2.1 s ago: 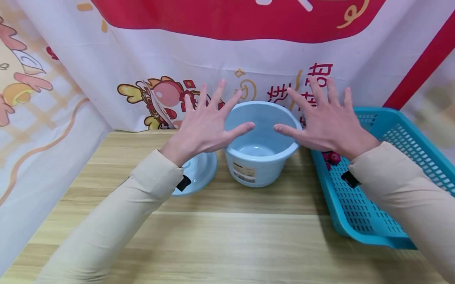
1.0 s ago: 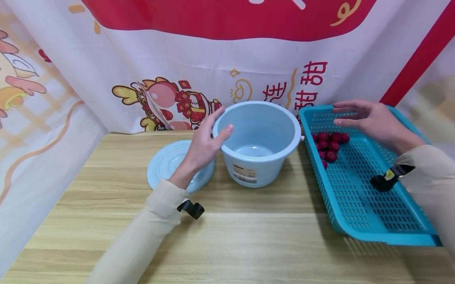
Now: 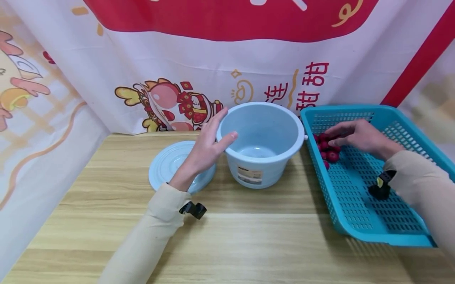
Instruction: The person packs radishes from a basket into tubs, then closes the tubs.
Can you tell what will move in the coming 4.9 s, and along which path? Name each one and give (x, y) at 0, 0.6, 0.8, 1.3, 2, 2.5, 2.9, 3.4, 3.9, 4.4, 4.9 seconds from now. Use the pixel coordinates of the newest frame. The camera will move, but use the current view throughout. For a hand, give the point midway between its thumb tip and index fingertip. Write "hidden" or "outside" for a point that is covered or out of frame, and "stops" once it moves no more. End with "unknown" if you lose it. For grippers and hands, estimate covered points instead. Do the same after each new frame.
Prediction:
small red radish: (324, 146) (323, 145) (323, 146) (323, 145) (321, 140) (322, 125) (320, 112) (298, 98) (274, 100) (264, 105) (261, 112)
right hand: (323, 138) (322, 143) (322, 143) (321, 143) (320, 137) (319, 122) (318, 108) (299, 94) (275, 96) (263, 102) (259, 108)

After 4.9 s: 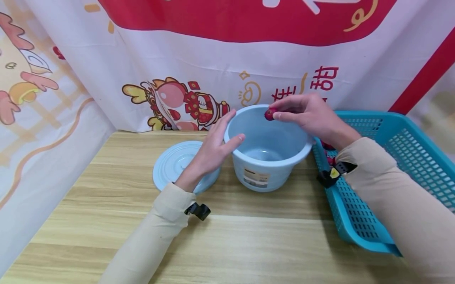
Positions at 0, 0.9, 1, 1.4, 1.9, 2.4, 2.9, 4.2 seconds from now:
small red radish: (270, 114) (272, 119) (271, 119) (272, 120) (272, 120) (272, 120) (270, 129) hidden
right hand: (268, 111) (268, 117) (268, 117) (269, 118) (269, 119) (269, 118) (269, 119) (327, 108)

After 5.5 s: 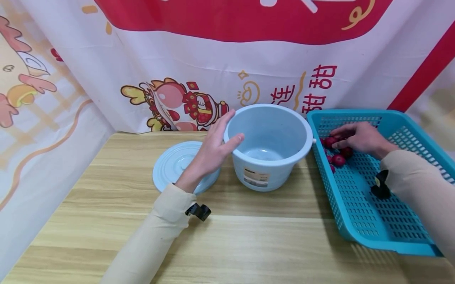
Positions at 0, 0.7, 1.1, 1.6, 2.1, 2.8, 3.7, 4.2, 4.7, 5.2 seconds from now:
round red radish: (331, 143) (330, 143) (331, 135) (334, 118) (329, 106) (300, 94) (269, 109) (267, 115) (269, 117) (269, 118)
right hand: (327, 140) (326, 141) (327, 133) (330, 114) (326, 100) (298, 90) (265, 104) (262, 111) (263, 115) (264, 117)

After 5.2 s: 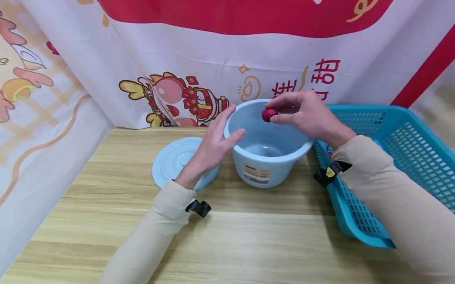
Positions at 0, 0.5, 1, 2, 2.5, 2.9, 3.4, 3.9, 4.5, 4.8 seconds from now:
round red radish: (340, 157) (340, 157) (340, 157) (340, 157) (340, 157) (340, 157) (340, 157) (340, 157) (340, 157) (341, 145)
right hand: (264, 113) (265, 113) (265, 113) (265, 114) (275, 102) (319, 93) (335, 131) (336, 148) (334, 154) (335, 142)

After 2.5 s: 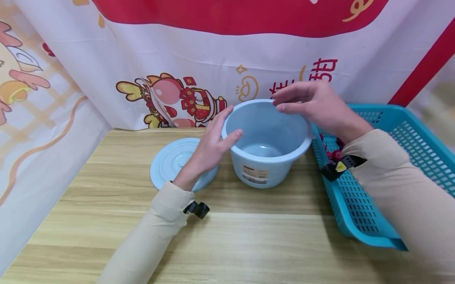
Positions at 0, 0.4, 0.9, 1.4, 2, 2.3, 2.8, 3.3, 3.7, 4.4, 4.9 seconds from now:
round red radish: (336, 155) (336, 155) (336, 155) (336, 155) (338, 156) (338, 144) (335, 116) (317, 96) (301, 93) (277, 102) (271, 108)
right hand: (272, 102) (317, 93) (333, 131) (334, 148) (332, 153) (333, 141) (328, 113) (314, 93) (297, 89) (273, 97) (266, 104)

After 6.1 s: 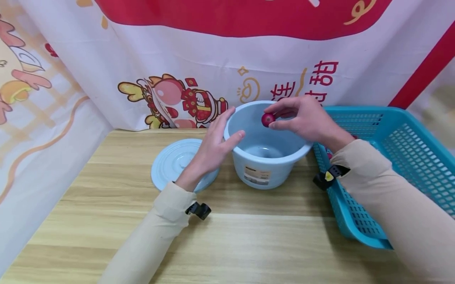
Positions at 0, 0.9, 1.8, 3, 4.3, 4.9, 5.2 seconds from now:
right hand: (265, 119) (265, 120) (265, 120) (265, 120) (338, 120) (344, 138) (343, 143)

